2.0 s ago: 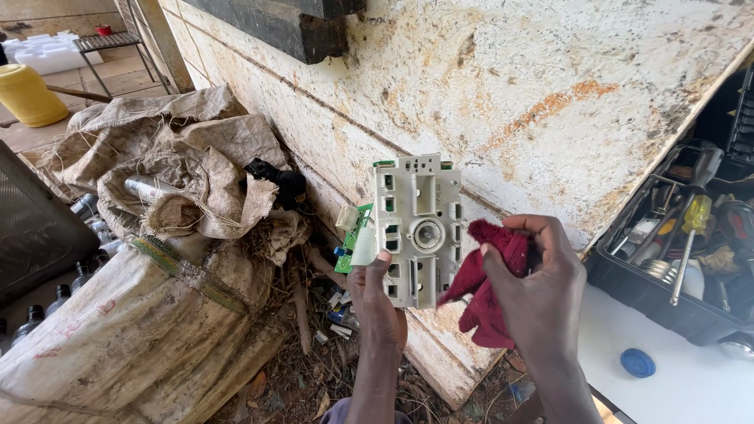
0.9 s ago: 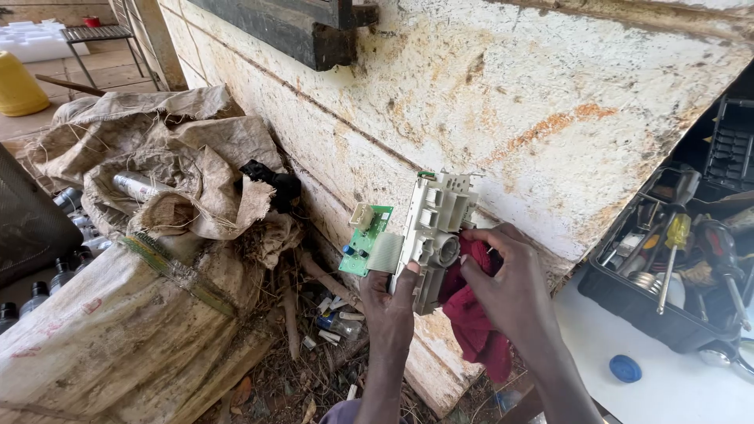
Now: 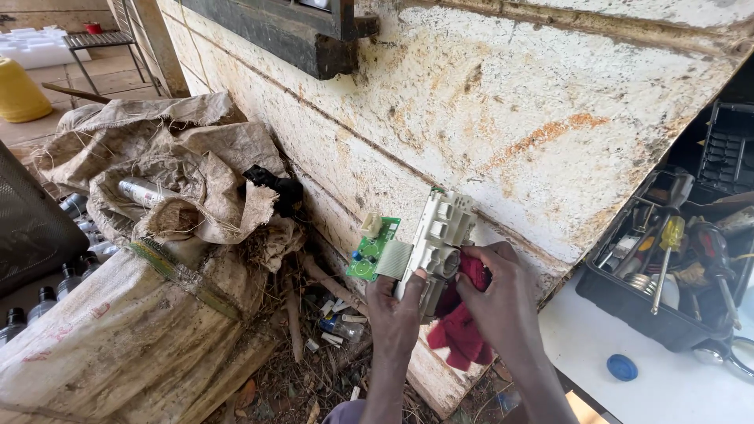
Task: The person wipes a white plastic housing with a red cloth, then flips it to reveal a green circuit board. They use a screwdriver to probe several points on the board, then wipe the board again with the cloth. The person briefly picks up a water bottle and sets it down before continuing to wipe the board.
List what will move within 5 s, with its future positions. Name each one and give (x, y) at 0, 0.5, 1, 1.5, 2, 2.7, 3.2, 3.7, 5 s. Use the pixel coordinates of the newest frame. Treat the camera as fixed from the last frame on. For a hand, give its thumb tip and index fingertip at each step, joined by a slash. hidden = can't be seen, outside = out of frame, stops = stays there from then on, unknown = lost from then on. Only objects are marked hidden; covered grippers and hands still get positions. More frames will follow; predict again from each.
green circuit board in white plastic housing: (436, 253) (441, 252) (443, 250) (446, 251) (445, 248) (444, 252) (435, 253) (434, 252) (419, 237)
red cloth: (462, 318) (466, 322) (463, 323) (458, 333) (466, 322) (469, 334) (472, 342) (448, 327) (426, 340)
left hand: (417, 277)/(395, 272) (428, 276)/(413, 263) (428, 274)/(418, 258) (431, 279)/(424, 272) (431, 280)/(430, 287) (434, 281)/(424, 274) (418, 282)/(402, 279) (420, 288)/(408, 281) (391, 262)/(392, 291)
right hand: (459, 281)/(464, 251) (459, 277)/(461, 260) (456, 272)/(465, 252) (460, 271)/(464, 262) (469, 271)/(460, 256) (468, 269)/(459, 266) (464, 269)/(463, 276) (453, 267)/(449, 258) (424, 287)/(419, 262)

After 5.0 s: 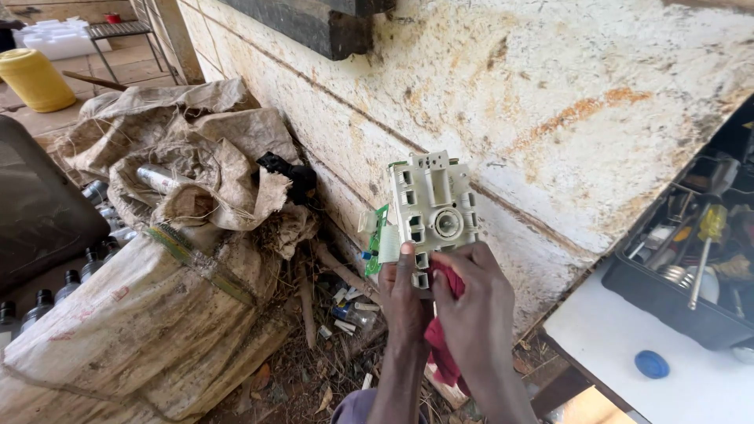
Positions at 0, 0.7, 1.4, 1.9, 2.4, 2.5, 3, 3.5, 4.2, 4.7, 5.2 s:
green circuit board in white plastic housing: (436, 224) (443, 242) (457, 243) (457, 245) (442, 264) (432, 269) (422, 273) (454, 293) (499, 355) (498, 336) (480, 295)
red cloth: (442, 330) (472, 391) (502, 381) (491, 382) (491, 345) (551, 396) (488, 422) outside outside outside outside
left hand: (406, 249)/(406, 279) (409, 270)/(417, 273) (411, 256)/(440, 246) (409, 256)/(431, 254) (413, 272)/(392, 234) (407, 272)/(386, 235) (369, 257)/(389, 245) (396, 268)/(448, 259) (439, 343)/(436, 302) (432, 317)/(467, 279) (416, 293)/(451, 259)
right hand: (440, 276)/(435, 250) (451, 339)/(440, 327) (481, 297)/(477, 278) (485, 296)/(469, 286) (454, 321)/(468, 294) (445, 328)/(461, 292) (509, 365)/(487, 325) (524, 401)/(516, 377) outside outside (525, 392)/(531, 363)

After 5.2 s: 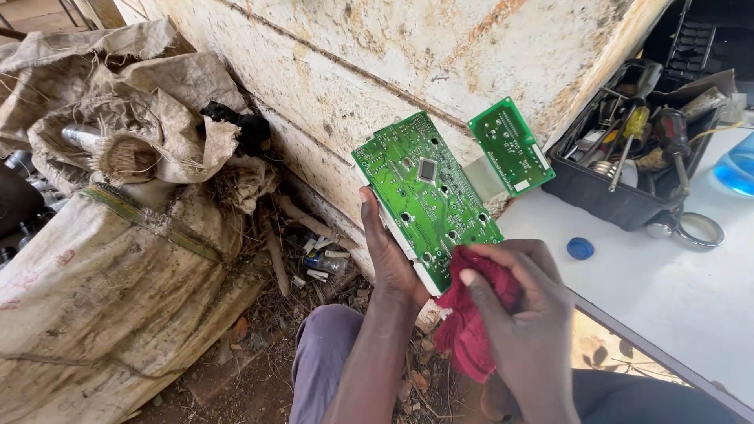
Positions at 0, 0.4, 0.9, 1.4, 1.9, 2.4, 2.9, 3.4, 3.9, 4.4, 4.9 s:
green circuit board in white plastic housing: (426, 200) (422, 202) (413, 205) (417, 207) (422, 207) (440, 204) (425, 210) (432, 206) (450, 200) (450, 200) (434, 189)
red cloth: (474, 309) (464, 307) outside outside outside outside outside outside stops
clear-handled tester screwdriver: hidden hidden hidden hidden hidden hidden hidden hidden hidden (753, 148) (708, 259)
left hand: (363, 199)/(401, 175) (364, 203)/(402, 183) (358, 199)/(354, 197) (362, 196)/(377, 177) (371, 193)/(382, 177) (395, 189)/(406, 167) (379, 202)/(392, 188) (387, 194)/(391, 190) (407, 178)/(396, 187) (399, 183)/(414, 171) (368, 183)/(393, 166)
right hand: (465, 272)/(470, 248) (459, 274)/(456, 267) outside outside (707, 141)/(704, 115) (753, 245)/outside outside (695, 171)/(707, 150) (692, 167)/(677, 145) (743, 160)/(730, 147) (718, 237)/(689, 239)

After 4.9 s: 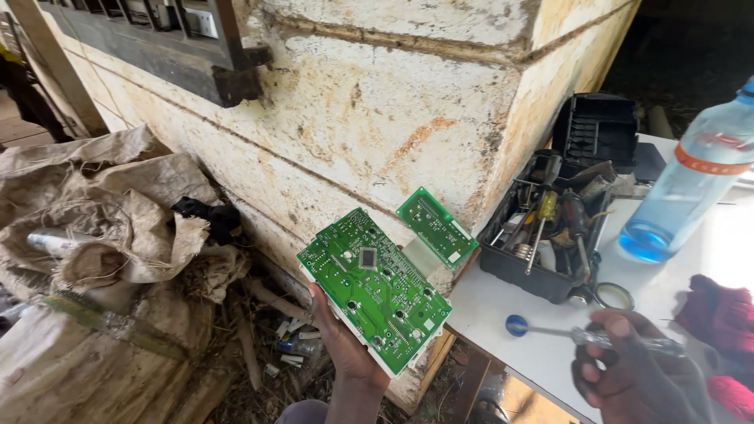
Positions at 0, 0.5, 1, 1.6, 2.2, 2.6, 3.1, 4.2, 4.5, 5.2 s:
green circuit board in white plastic housing: (373, 290) (311, 215) (298, 233) (297, 243) (296, 246) (295, 246) (294, 248) (286, 251) (285, 253) (280, 256)
clear-handled tester screwdriver: (607, 339) (486, 252) (446, 252) (428, 239) (417, 251) (415, 254) (414, 255) (386, 250) (379, 249) (376, 251)
left hand: (309, 296)/(338, 268) (237, 225)/(285, 184) (222, 240)/(275, 206) (237, 248)/(284, 216) (235, 255)/(285, 221) (234, 256)/(288, 220) (234, 258)/(286, 220) (231, 265)/(279, 229) (233, 267)/(276, 231) (229, 271)/(272, 235)
right hand: (609, 320)/(592, 321) (452, 245)/(466, 238) (403, 255)/(395, 242) (391, 252)/(381, 249) (374, 254)/(371, 261) (373, 256)/(370, 262) (371, 261)/(368, 264) (351, 257)/(349, 261) (347, 257)/(344, 261) (344, 259)/(341, 265)

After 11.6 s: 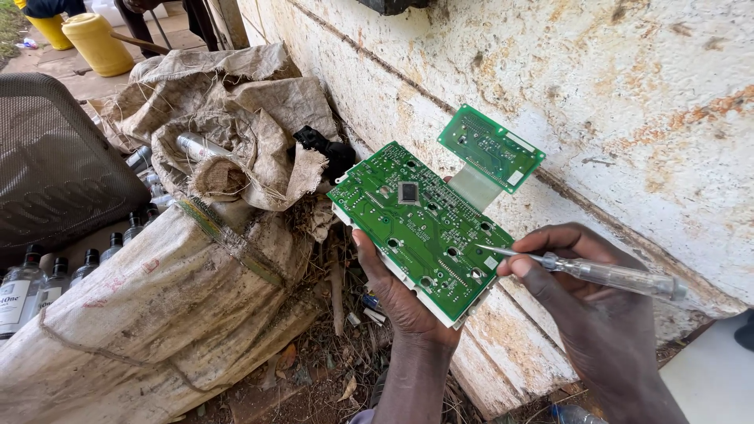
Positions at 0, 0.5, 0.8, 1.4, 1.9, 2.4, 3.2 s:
clear-handled tester screwdriver: (583, 270) (570, 272) (555, 273) (553, 273) (551, 274) (550, 276) (558, 273)
left hand: (356, 235)/(413, 194) (363, 235)/(422, 195) (365, 234)/(423, 198) (367, 236)/(425, 204) stops
right hand: (515, 262)/(519, 250) (508, 266)/(501, 259) (497, 270)/(493, 268) (495, 270)/(495, 269) (496, 270)/(493, 273) (498, 271)/(493, 270) (501, 271)/(503, 271)

